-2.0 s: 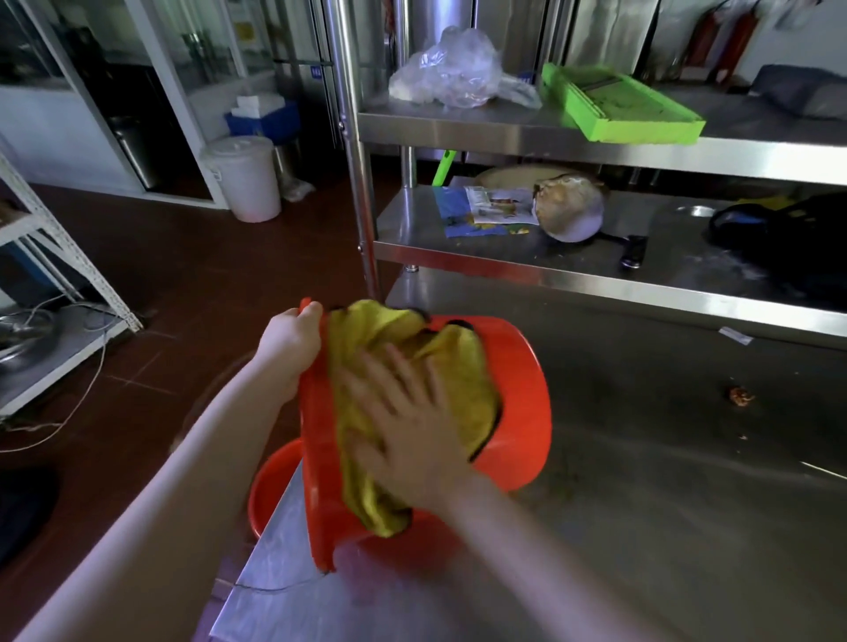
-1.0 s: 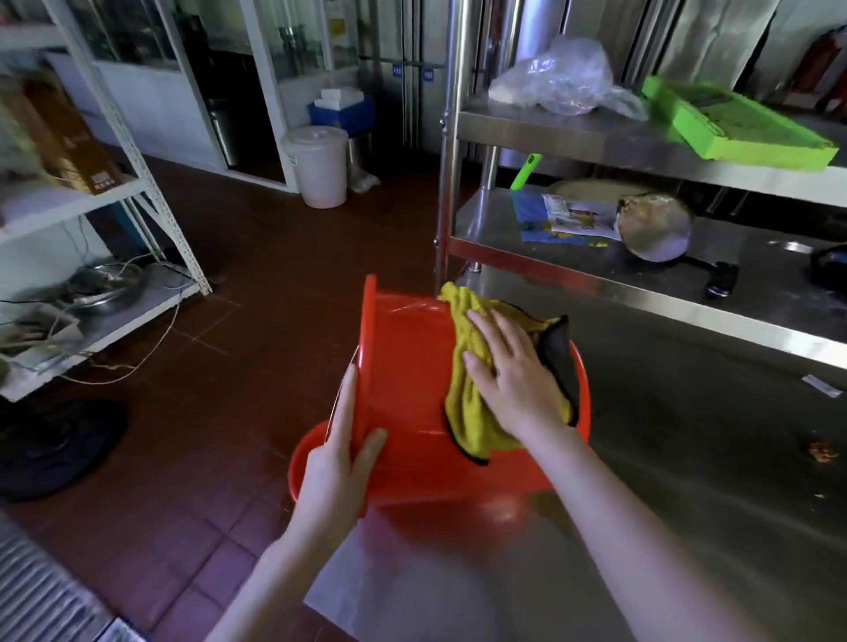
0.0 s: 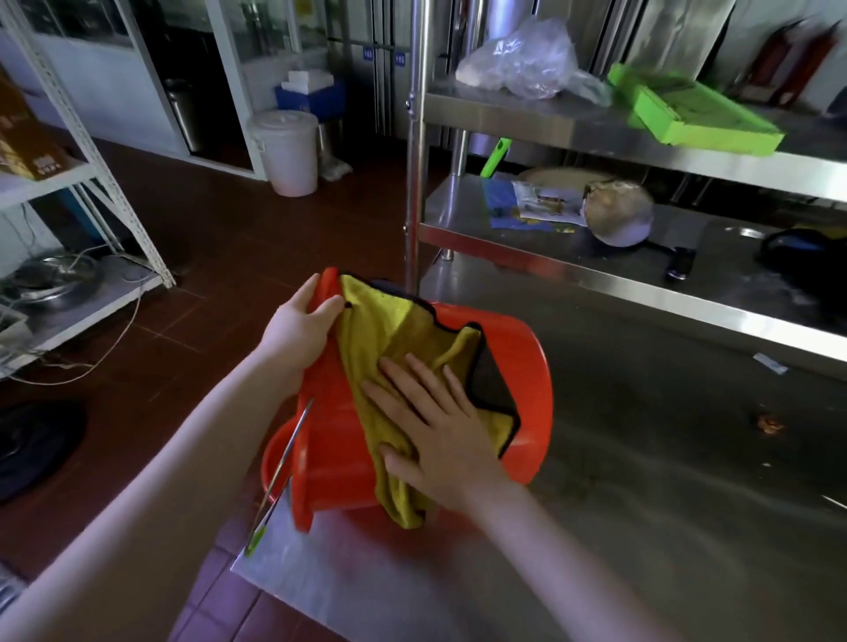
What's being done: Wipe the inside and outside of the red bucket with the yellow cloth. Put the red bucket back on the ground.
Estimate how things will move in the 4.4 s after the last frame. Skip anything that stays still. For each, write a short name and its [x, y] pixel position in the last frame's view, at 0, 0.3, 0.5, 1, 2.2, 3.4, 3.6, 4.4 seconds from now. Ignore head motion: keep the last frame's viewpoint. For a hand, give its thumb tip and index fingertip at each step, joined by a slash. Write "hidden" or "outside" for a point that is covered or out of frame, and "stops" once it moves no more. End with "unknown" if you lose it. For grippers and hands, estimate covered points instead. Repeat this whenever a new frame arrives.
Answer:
red plastic bucket: [404, 404] [352, 398] [332, 384] [297, 375] [193, 395] [222, 290] [253, 290] [327, 331]
yellow cloth with black edging: [417, 384] [472, 389] [480, 478] [562, 511] stops
left hand: [339, 288]/[314, 267] [260, 280]/[226, 267] [240, 278]/[207, 253] [293, 381]/[285, 290] [46, 468]/[16, 423] [144, 293]/[151, 263] [186, 294]/[191, 272] [288, 333]/[291, 323]
right hand: [383, 448]/[370, 380] [486, 464]/[463, 427] [468, 492]/[442, 457] [354, 318]/[369, 282] [317, 328]/[305, 272] [303, 298]/[312, 284] [323, 302]/[335, 286] [370, 352]/[384, 344]

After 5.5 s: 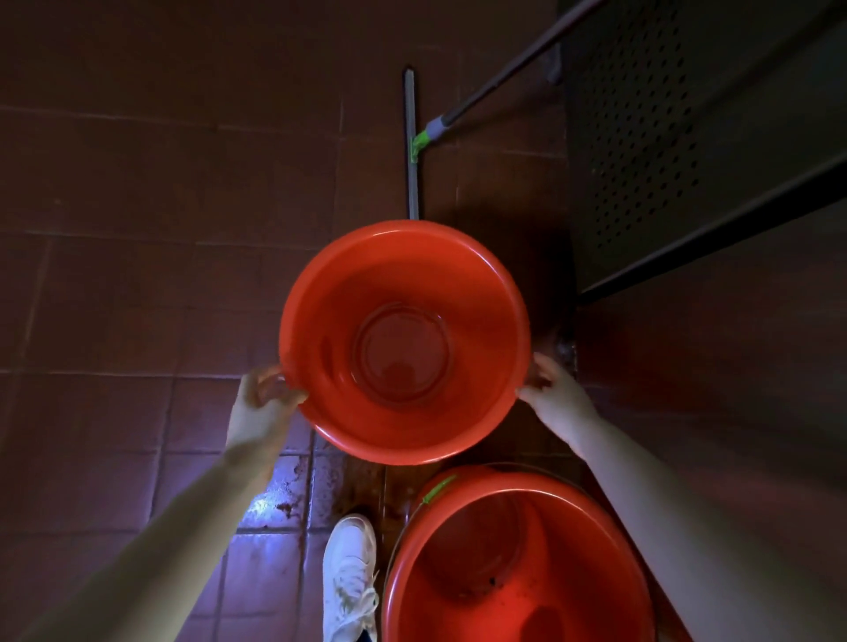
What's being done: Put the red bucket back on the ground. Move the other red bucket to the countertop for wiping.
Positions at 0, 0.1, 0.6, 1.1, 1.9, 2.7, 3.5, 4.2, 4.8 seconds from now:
red plastic bucket: [516, 572] [516, 572] [499, 613] outside hidden hidden hidden hidden hidden
left hand: [301, 390]/[286, 367] [314, 435]/[296, 420] outside outside unknown
right hand: [515, 386]/[528, 353] [528, 443]/[534, 418] [592, 561]/[571, 516] outside unknown

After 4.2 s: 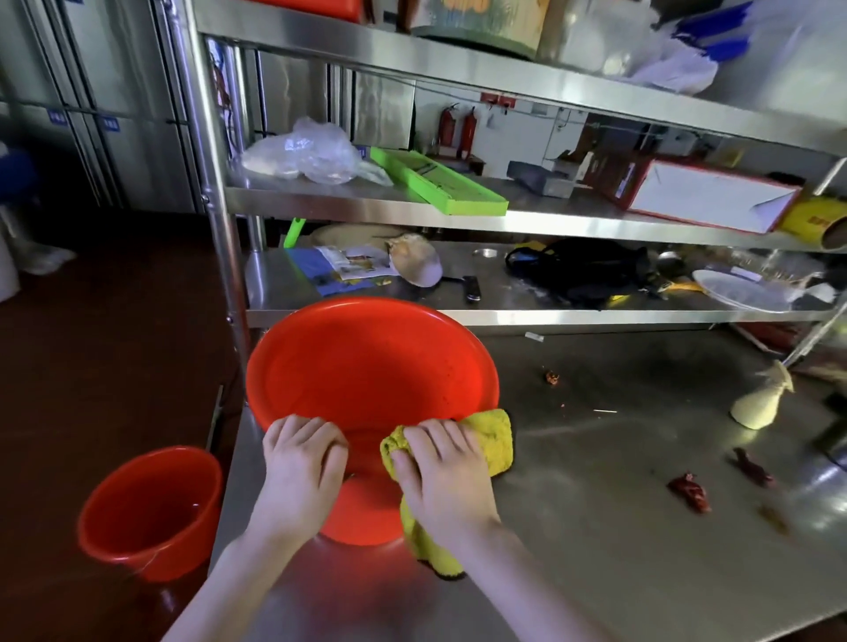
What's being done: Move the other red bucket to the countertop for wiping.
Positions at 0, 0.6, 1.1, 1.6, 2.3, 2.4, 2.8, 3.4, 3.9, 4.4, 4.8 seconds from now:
red plastic bucket: [371, 404] [380, 405] [360, 415] [360, 415] [357, 419] [357, 417] [357, 416] [366, 415] [352, 415] [357, 424] [364, 421]
yellow cloth with black edging: [447, 477] [496, 426] [485, 432] [475, 442] [460, 458] [482, 448] [456, 472] [464, 457] [473, 434] [483, 439] [455, 484]
left hand: [331, 439]/[342, 457] [353, 451]/[349, 451] [358, 475]/[361, 460] [285, 456]/[301, 435] [369, 487]/[360, 468] [375, 490]/[368, 471] [385, 499]/[379, 471] [342, 480]/[334, 459] [364, 480]/[354, 467] [293, 466]/[298, 445] [339, 489]/[337, 471]
right hand: [401, 445]/[408, 444] [459, 418]/[450, 423] [463, 389]/[463, 407] [445, 408]/[446, 423] [425, 428]/[426, 443] [460, 397]/[456, 411] [406, 447]/[400, 460] [421, 434]/[415, 455] [455, 393]/[457, 416] [459, 404]/[458, 421] [381, 456]/[379, 474]

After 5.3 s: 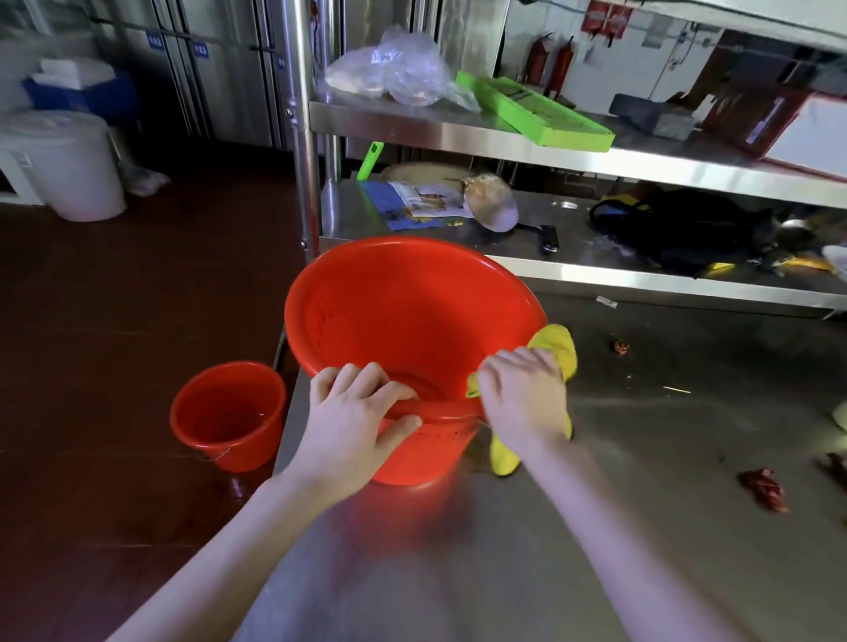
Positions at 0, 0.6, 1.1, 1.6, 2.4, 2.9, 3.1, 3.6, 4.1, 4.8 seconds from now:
red plastic bucket: [416, 355] [421, 357] [412, 352] [396, 352] [388, 356] [392, 358] [377, 358] [360, 387] [384, 382] [428, 354]
yellow cloth with black edging: [527, 394] [543, 386] [517, 415] [479, 418] [461, 427] [474, 428] [446, 435] [416, 521] [417, 517] [424, 460]
left hand: [417, 417]/[410, 402] [370, 399]/[370, 383] [396, 422]/[390, 403] [418, 432]/[397, 416] [367, 427]/[361, 403] [350, 420]/[336, 401] [318, 385]/[313, 366] [228, 443]/[207, 383] [277, 448]/[274, 412] [345, 441]/[333, 424]
right hand: [492, 365]/[489, 391] [533, 340]/[530, 368] [487, 367]/[487, 381] [428, 387]/[418, 398] [407, 381]/[418, 412] [402, 391]/[418, 425] [359, 401]/[382, 422] [314, 567]/[330, 510] [402, 506]/[382, 470] [384, 439]/[403, 414]

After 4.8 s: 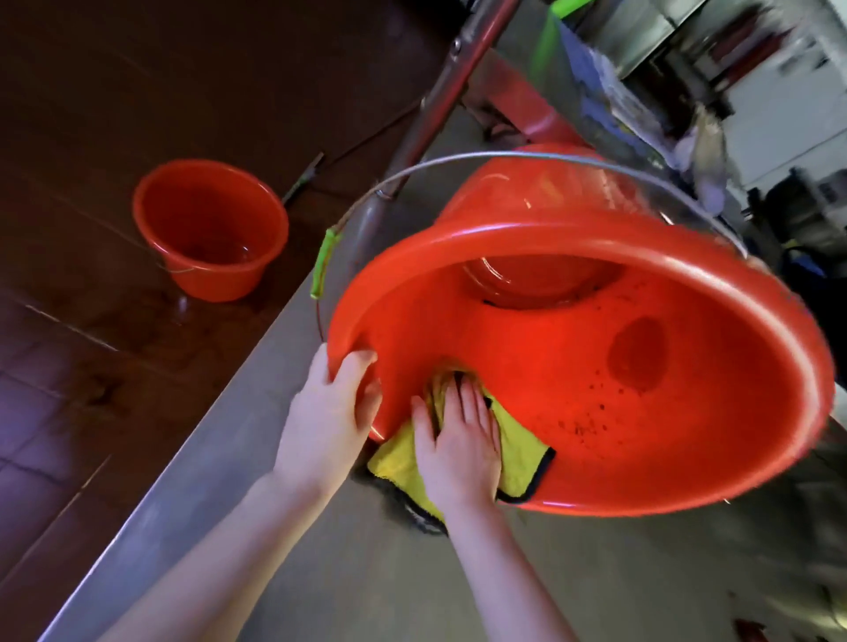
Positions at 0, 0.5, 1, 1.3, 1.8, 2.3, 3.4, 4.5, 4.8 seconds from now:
red plastic bucket: [569, 338] [560, 315] [569, 351] [555, 328] [540, 321] [548, 320] [550, 336] [560, 345] [564, 341]
yellow cloth with black edging: [457, 457] [490, 373] [481, 397] [453, 422] [476, 355] [492, 360] [448, 448] [453, 444] [530, 444]
left hand: [373, 383]/[372, 355] [381, 400]/[376, 375] [387, 411]/[401, 400] [407, 414]/[405, 402] [420, 417]/[407, 386] [350, 361]/[370, 309] [386, 400]/[389, 361] [349, 360]/[375, 296] [390, 412]/[413, 353]
right hand: [420, 402]/[451, 376] [469, 323]/[481, 307] [469, 337]/[482, 319] [431, 369]/[429, 338] [463, 301]/[476, 286] [467, 317]/[475, 299] [408, 410]/[414, 383] [417, 401]/[425, 364] [489, 399]/[494, 374]

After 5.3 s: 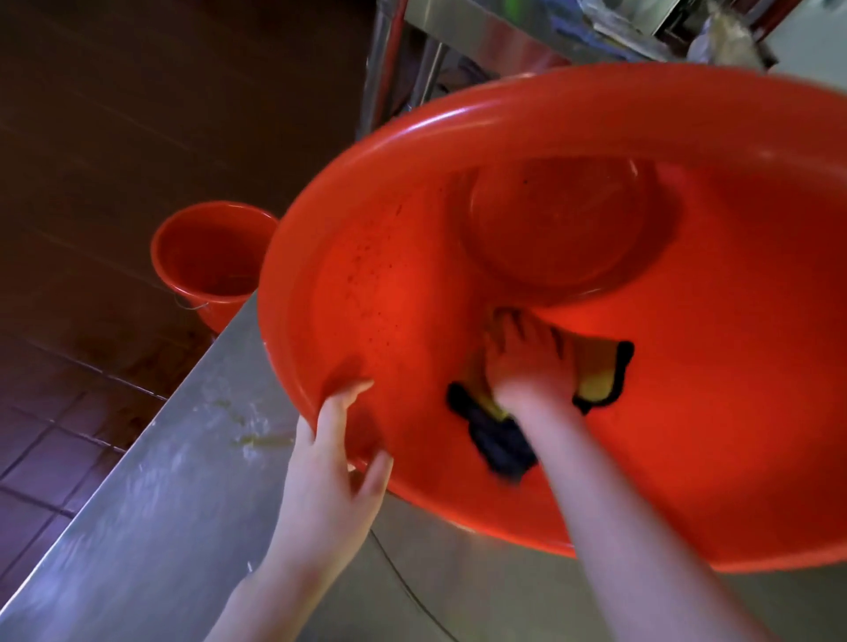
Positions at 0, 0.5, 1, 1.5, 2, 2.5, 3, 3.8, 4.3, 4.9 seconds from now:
red plastic bucket: [562, 311] [560, 298] [548, 280] [553, 290] [571, 302] [575, 341] [617, 298] [596, 326] [558, 302] [526, 283]
yellow cloth with black edging: [536, 384] [450, 469] [446, 423] [480, 351] [528, 372] [468, 479] [493, 421] [511, 372] [479, 412] [477, 361]
left hand: [383, 446]/[380, 385] [380, 419]/[379, 367] [378, 418]/[372, 359] [409, 425]/[374, 348] [331, 387]/[344, 317] [367, 461]/[364, 423] [426, 441]/[414, 407] [416, 495]/[411, 448] [324, 434]/[331, 420] [332, 442]/[327, 437]
right hand: [493, 334]/[506, 312] [397, 425]/[403, 384] [404, 366]/[413, 328] [455, 286]/[470, 265] [494, 321]/[502, 302] [417, 439]/[421, 392] [448, 359]/[456, 319] [484, 315]/[496, 289] [436, 357]/[441, 325] [437, 311]/[446, 283]

